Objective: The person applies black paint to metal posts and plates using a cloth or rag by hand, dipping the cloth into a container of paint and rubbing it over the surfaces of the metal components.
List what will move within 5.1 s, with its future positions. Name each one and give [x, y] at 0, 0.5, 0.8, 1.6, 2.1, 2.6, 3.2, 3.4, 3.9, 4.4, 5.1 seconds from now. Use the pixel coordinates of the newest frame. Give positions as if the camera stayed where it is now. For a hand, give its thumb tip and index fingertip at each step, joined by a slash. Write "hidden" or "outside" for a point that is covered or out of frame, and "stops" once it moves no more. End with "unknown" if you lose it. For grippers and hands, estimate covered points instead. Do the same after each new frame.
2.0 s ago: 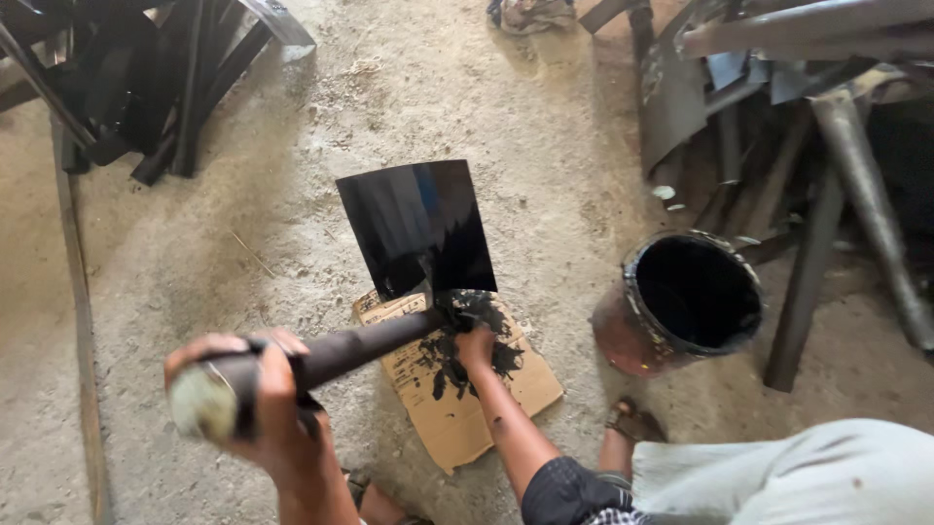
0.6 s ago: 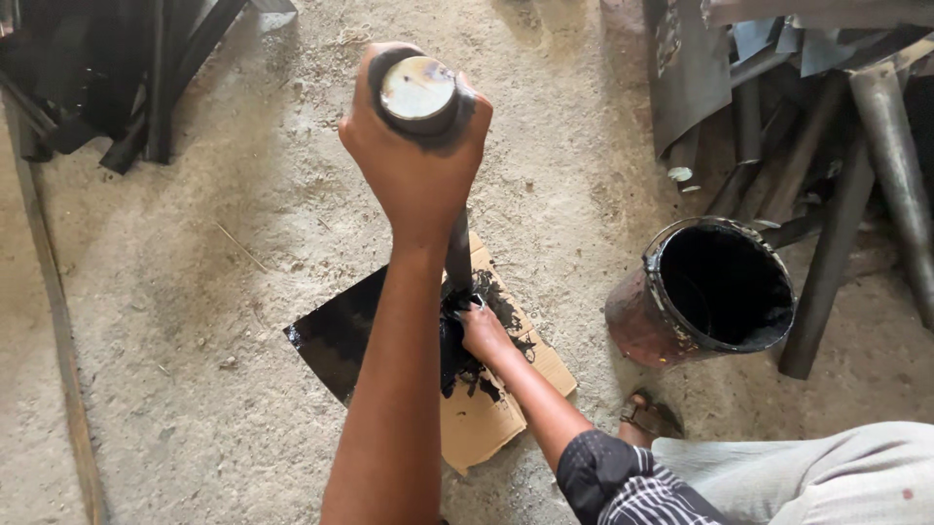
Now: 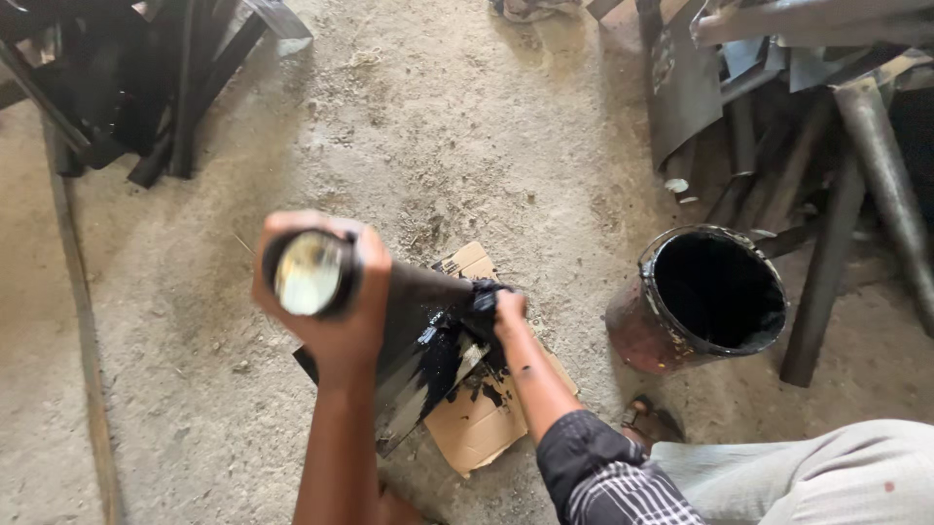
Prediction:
metal hoe with tubular handle: [409, 314] [442, 374] [448, 374] [451, 299] [453, 285] [445, 289] [462, 293] [455, 297] [439, 282] [386, 313] [339, 362]
black paint-soaked rag: [486, 302] [464, 266] [466, 258] [483, 333] [474, 329] [449, 340] [469, 310] [458, 341] [427, 352] [472, 347] [589, 308]
left hand: [371, 238]/[340, 240] [465, 493]/[429, 487] [476, 504]/[442, 495] [489, 126]/[455, 102] [484, 100]/[427, 66] [463, 98]/[406, 69] [489, 114]/[445, 89] [478, 116]/[410, 82] [412, 122]/[369, 90] [246, 187]/[213, 164] [223, 227]/[214, 236]
right hand: [496, 290]/[491, 283] [477, 273]/[468, 267] [479, 264]/[474, 262] [472, 320]/[464, 302] [462, 320]/[457, 301] [425, 357]/[410, 340] [450, 325]/[445, 311] [455, 340]/[451, 330] [393, 383]/[382, 368] [500, 364]/[485, 350] [621, 317]/[593, 296]

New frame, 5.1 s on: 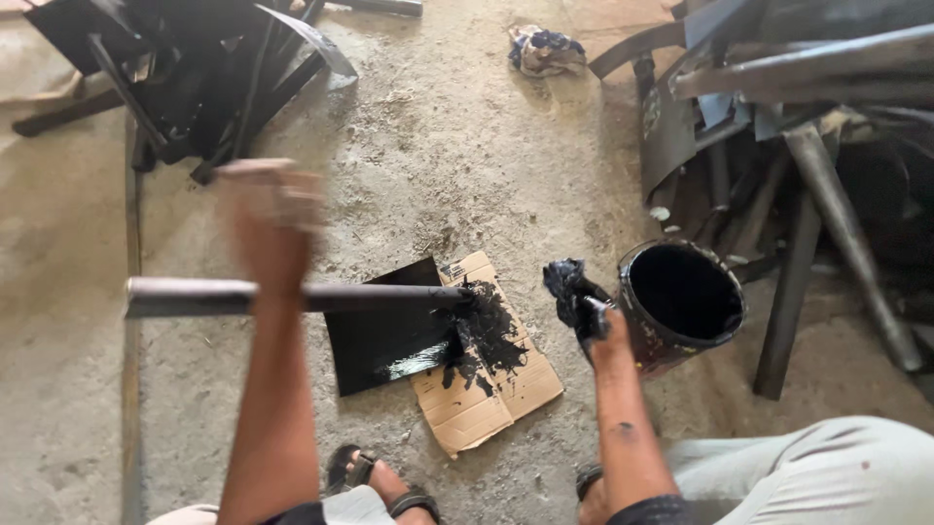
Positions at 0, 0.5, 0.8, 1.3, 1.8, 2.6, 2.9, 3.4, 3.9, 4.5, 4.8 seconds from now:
metal hoe with tubular handle: [365, 302] [361, 308] [395, 246] [440, 270] [425, 240] [428, 238] [435, 239] [436, 236] [436, 241] [439, 232] [452, 241]
black paint-soaked rag: [574, 296] [592, 315] [583, 265] [458, 242] [483, 184] [495, 220] [452, 188] [488, 143] [515, 148] [512, 190] [469, 116]
left hand: [293, 185]/[283, 192] [394, 286]/[395, 294] [373, 247]/[371, 238] [419, 240]/[413, 217] [398, 162]/[387, 170] [416, 168]/[395, 164] [425, 171]/[404, 161] [420, 167]/[402, 166] [403, 168]/[389, 161] [399, 158]/[393, 156] [409, 166]/[406, 161]
right hand: [600, 303]/[577, 286] [602, 306]/[597, 292] [583, 280]/[597, 264] [493, 303]/[462, 252] [514, 217]/[500, 176] [521, 247]/[485, 217] [463, 199]/[438, 165] [502, 135]/[503, 132] [521, 165]/[497, 147] [532, 187]/[515, 165] [493, 134]/[463, 105]

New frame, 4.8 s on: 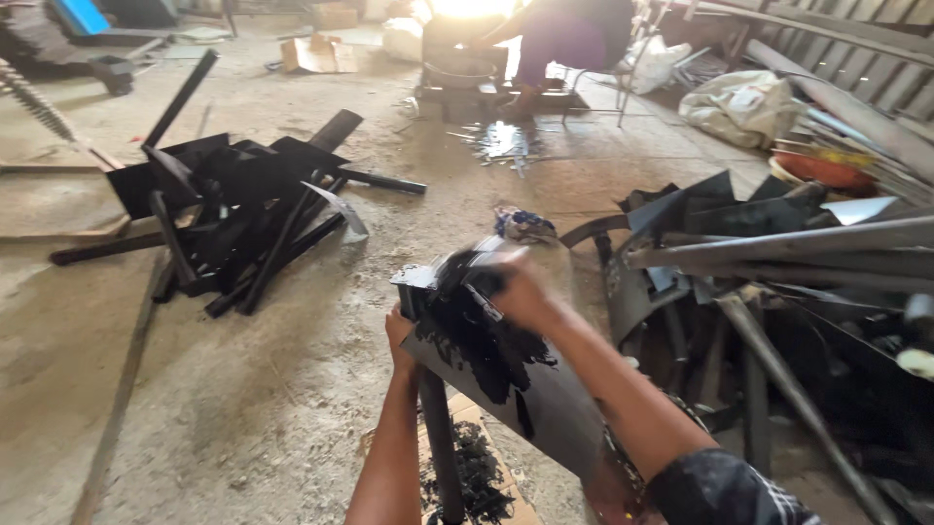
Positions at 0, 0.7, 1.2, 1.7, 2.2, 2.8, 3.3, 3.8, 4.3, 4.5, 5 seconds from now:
metal hoe with tubular handle: [455, 372] [482, 384] [463, 364] [467, 363] [466, 387] [448, 394] [440, 380] [462, 360] [472, 381] [474, 379] [471, 358]
black paint-soaked rag: [479, 274] [455, 285] [476, 330] [479, 335] [506, 284] [487, 269] [617, 372] [598, 390] [575, 339] [566, 342] [593, 389]
left hand: [424, 308]/[421, 304] [478, 313]/[463, 308] [460, 300]/[446, 300] [455, 302]/[445, 295] [451, 315]/[439, 314] [433, 319]/[425, 316] [421, 318]/[416, 316] [429, 304]/[420, 306] [438, 308]/[429, 307] [443, 306]/[431, 306] [437, 298]/[433, 301]
right hand: [495, 288]/[475, 266] [475, 294]/[439, 281] [514, 365]/[494, 336] [502, 375]/[481, 356] [521, 294]/[505, 276] [503, 292]/[483, 270] [622, 385]/[604, 366] [613, 414]/[586, 400] [595, 358]/[597, 334] [586, 363]/[578, 340] [619, 434]/[585, 400]

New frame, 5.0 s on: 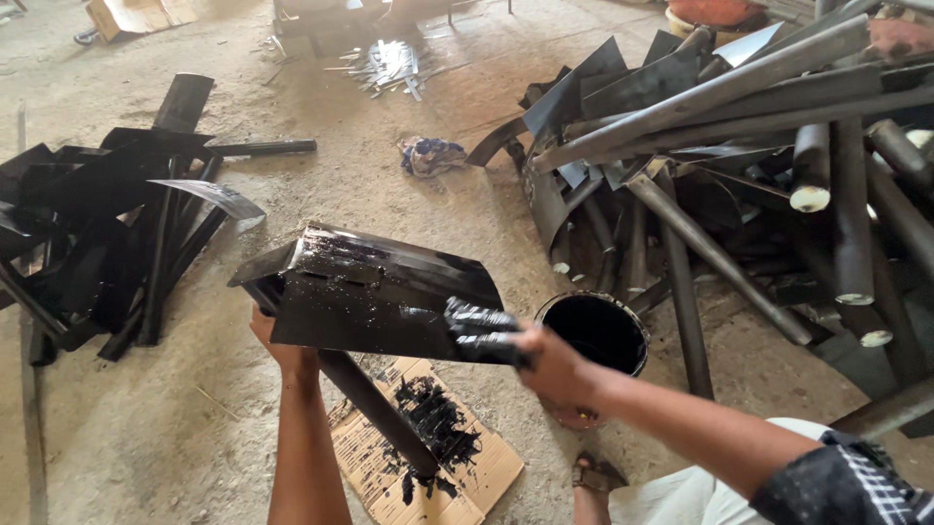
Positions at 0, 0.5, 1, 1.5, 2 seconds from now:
metal hoe with tubular handle: [358, 332] [316, 316] [328, 418] [336, 424] [324, 434]
black paint-soaked rag: [485, 331] [596, 237] [578, 234] [532, 261] [439, 367]
left hand: [296, 281]/[296, 285] [321, 332]/[305, 333] [378, 389]/[376, 387] [360, 401]/[355, 402] [195, 396]/[170, 403]
right hand: [519, 367]/[477, 346] [596, 237]/[589, 215] [590, 232]/[583, 212] [545, 238]/[528, 235] [434, 368]/[433, 356]

